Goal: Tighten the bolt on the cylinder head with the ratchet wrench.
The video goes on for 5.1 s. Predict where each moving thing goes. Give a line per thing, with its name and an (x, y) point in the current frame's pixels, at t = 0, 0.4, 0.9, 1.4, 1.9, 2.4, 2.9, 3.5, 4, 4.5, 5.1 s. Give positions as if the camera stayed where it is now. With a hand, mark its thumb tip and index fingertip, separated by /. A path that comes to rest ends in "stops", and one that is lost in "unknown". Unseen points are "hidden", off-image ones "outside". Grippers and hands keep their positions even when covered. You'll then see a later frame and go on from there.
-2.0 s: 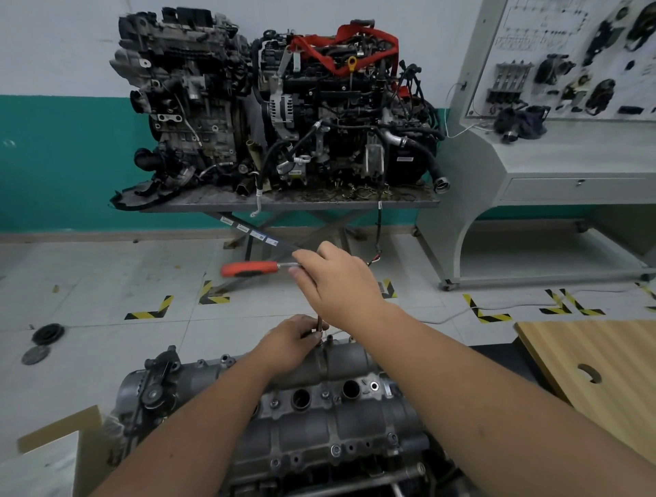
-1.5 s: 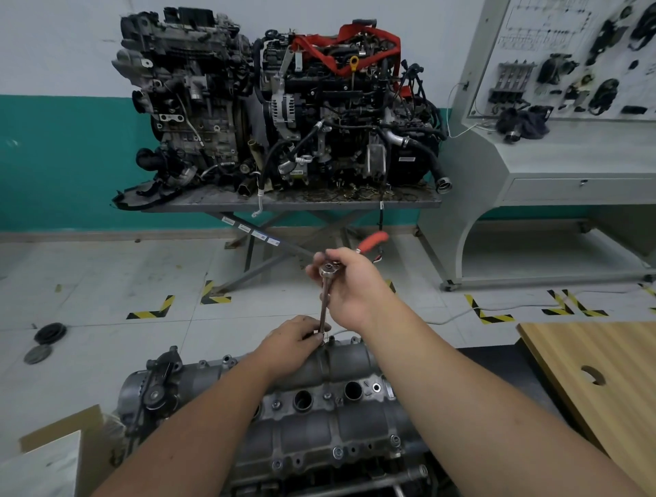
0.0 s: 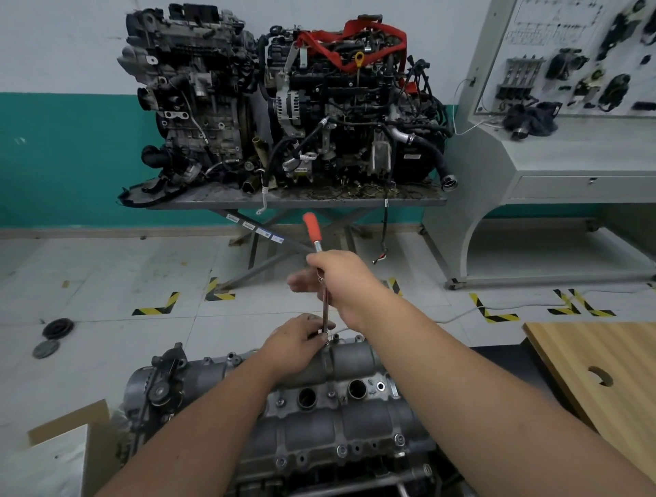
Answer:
red-handled ratchet wrench with extension: (318, 246) (353, 253) (312, 305) (287, 283) (318, 248) (322, 245) (296, 252) (307, 260) (313, 252) (362, 266) (355, 295)
right hand: (309, 259)/(305, 263) (316, 255)/(322, 255) (316, 273)/(299, 256) (292, 278)/(290, 249) (313, 252)/(308, 261) (320, 253)/(309, 259) (301, 253)/(312, 276) (320, 271)/(300, 281) (308, 271)/(312, 270) (327, 255)/(315, 250) (324, 274)/(320, 247)

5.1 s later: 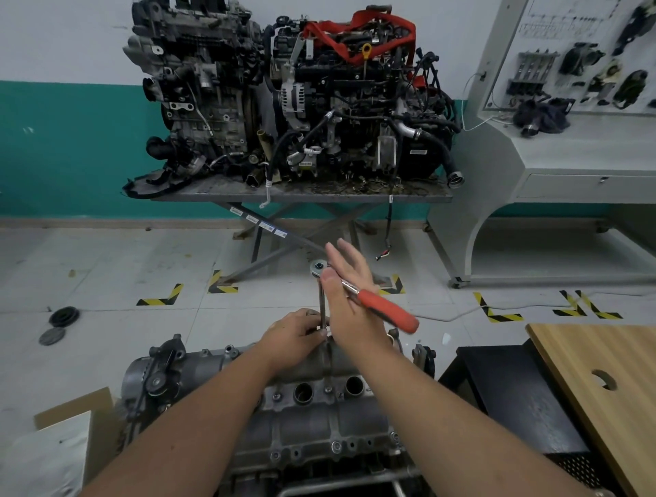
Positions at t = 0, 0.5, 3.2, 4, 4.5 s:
red-handled ratchet wrench with extension: (354, 291) (291, 283) (285, 270) (368, 293) (281, 270)
left hand: (326, 329)/(332, 327) (324, 328)/(330, 324) (318, 257)/(331, 271) (369, 294)/(344, 287) (298, 253)/(324, 258)
right hand: (322, 269)/(318, 242) (302, 274)/(312, 268) (326, 324)/(331, 326) (320, 322)/(312, 304) (322, 326)/(329, 325)

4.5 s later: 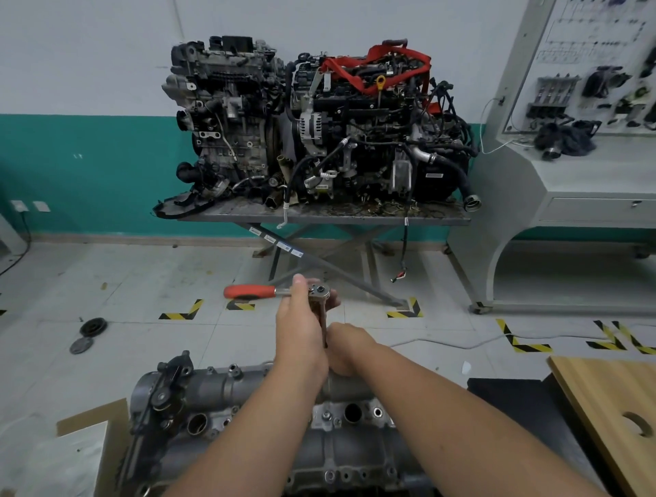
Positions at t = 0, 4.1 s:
red-handled ratchet wrench with extension: (283, 292) (311, 321)
left hand: (298, 277)/(323, 283) (324, 285)/(330, 270)

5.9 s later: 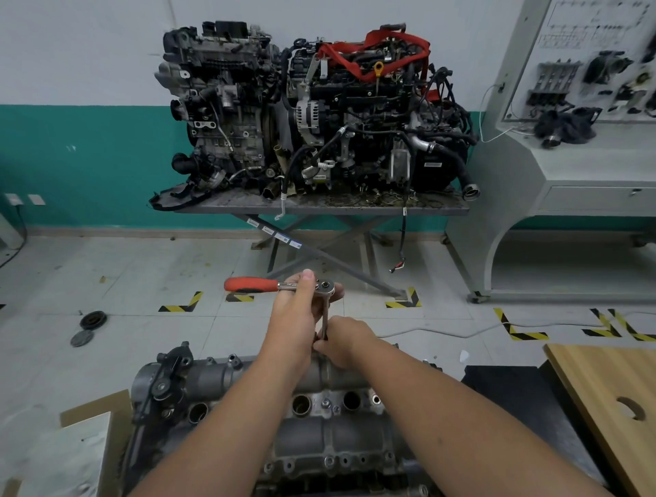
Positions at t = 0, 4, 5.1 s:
red-handled ratchet wrench with extension: (286, 286) (333, 313) (332, 264)
left hand: (305, 272)/(317, 277) (344, 292)/(339, 276) (328, 267)/(342, 272)
right hand: (317, 342)/(325, 343) (325, 329)/(328, 325) (316, 341)/(326, 342)

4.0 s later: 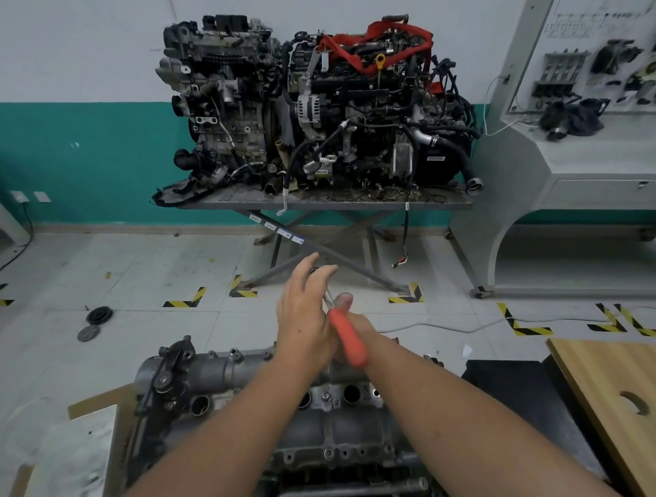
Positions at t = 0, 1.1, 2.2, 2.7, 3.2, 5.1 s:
red-handled ratchet wrench with extension: (333, 307) (331, 258) (288, 269) (347, 263) (326, 317) (285, 275)
left hand: (343, 286)/(338, 270) (327, 261)/(341, 266) (302, 263)/(323, 271) (348, 264)/(344, 284) (352, 286)/(342, 267) (305, 268)/(320, 275)
right hand: (325, 323)/(329, 320) (316, 335)/(326, 336) (315, 335)/(326, 335) (315, 335)/(326, 335) (321, 349)/(318, 336) (317, 335)/(326, 333)

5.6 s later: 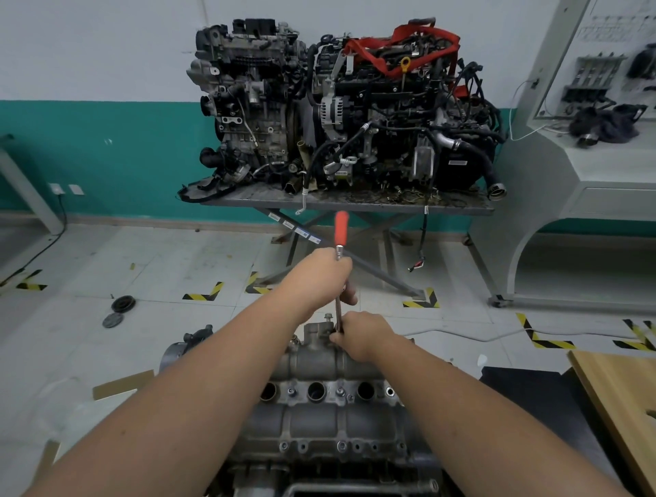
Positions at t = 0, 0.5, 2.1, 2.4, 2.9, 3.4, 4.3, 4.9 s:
red-handled ratchet wrench with extension: (339, 251) (347, 317) (303, 287) (306, 267) (368, 264) (319, 311) (350, 255) (297, 305)
left hand: (344, 260)/(352, 275) (378, 294)/(366, 276) (324, 264)/(353, 269) (324, 262)/(341, 280) (363, 268)/(351, 279) (339, 271)/(356, 263) (350, 268)/(355, 275) (318, 266)/(348, 267)

